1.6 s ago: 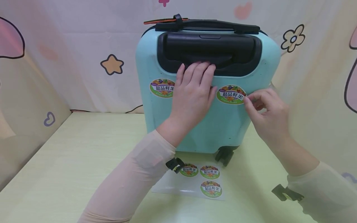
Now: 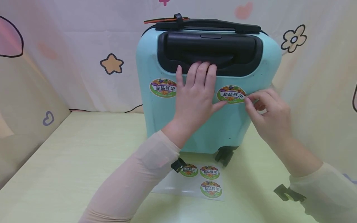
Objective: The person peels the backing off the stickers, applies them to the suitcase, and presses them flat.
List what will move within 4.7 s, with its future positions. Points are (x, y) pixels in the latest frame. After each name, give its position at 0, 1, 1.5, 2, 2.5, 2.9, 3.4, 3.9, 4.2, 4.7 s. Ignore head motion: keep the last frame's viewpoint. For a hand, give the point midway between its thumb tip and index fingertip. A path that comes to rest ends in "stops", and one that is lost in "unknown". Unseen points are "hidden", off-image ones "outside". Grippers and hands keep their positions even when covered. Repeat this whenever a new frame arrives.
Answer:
left hand: (220, 87) (223, 86) (222, 81) (223, 84) (224, 81) (223, 82) (217, 77) stops
right hand: (244, 101) (244, 101) (244, 101) (244, 101) (244, 101) (244, 101) (245, 100) (247, 101) (230, 114) (217, 117)

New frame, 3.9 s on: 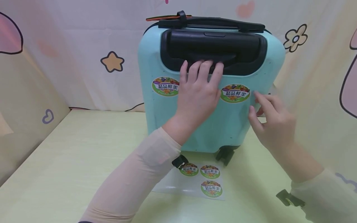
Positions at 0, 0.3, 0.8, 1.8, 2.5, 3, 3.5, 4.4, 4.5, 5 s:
right hand: (250, 100) (232, 114) (219, 116) (237, 112) (230, 108) (222, 108) (216, 104) (224, 103) (225, 102) (228, 103)

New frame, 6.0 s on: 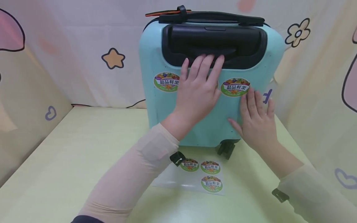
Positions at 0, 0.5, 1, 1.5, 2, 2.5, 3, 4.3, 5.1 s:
left hand: (217, 73) (206, 113) (190, 132) (176, 135) (176, 136) (177, 143) (178, 151) (183, 166) (182, 170)
right hand: (234, 107) (234, 110) (233, 118) (231, 123) unknown

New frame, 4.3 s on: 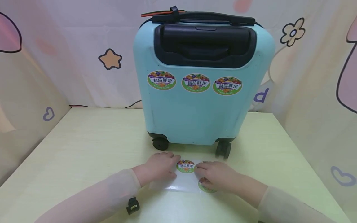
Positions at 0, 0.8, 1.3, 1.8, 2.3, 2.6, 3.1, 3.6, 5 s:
oval fruit sticker: (186, 166) (186, 166) (188, 167) (194, 166) (194, 164) (194, 163) (193, 163) (194, 161) (200, 155)
white sticker backing sheet: (186, 176) (185, 177) (187, 178) (194, 179) (192, 180) (194, 179) (193, 177) (192, 174) (194, 173)
left hand: (179, 163) (177, 167) (183, 161) (187, 163) (188, 164) (189, 164) (186, 161) (181, 159) (181, 150)
right hand: (200, 172) (200, 173) (201, 170) (193, 168) (192, 169) (193, 168) (196, 166) (199, 162) (208, 153)

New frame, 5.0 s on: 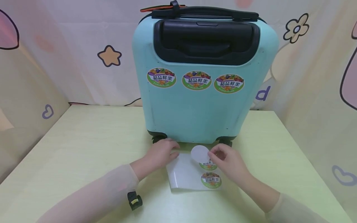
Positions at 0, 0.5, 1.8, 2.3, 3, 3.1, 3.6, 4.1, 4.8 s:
oval fruit sticker: (200, 154) (194, 148) (192, 139) (189, 136) (173, 115) (171, 112) (162, 103) (162, 101) (161, 100)
left hand: (181, 148) (196, 153) (183, 137) (178, 135) (145, 101) (144, 98) (146, 95) (149, 93) (150, 92)
right hand: (209, 152) (204, 148) (202, 140) (201, 139) (188, 120) (185, 116) (176, 106) (176, 104) (175, 104)

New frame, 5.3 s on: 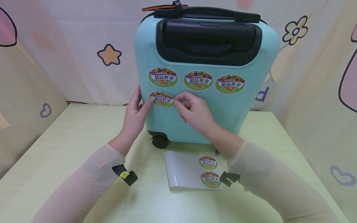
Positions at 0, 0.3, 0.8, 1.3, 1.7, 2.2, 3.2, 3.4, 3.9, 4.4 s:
left hand: (151, 91) (150, 89) (148, 91) (147, 90) (151, 84) (154, 93) (154, 87) (157, 93) (153, 82) (158, 90)

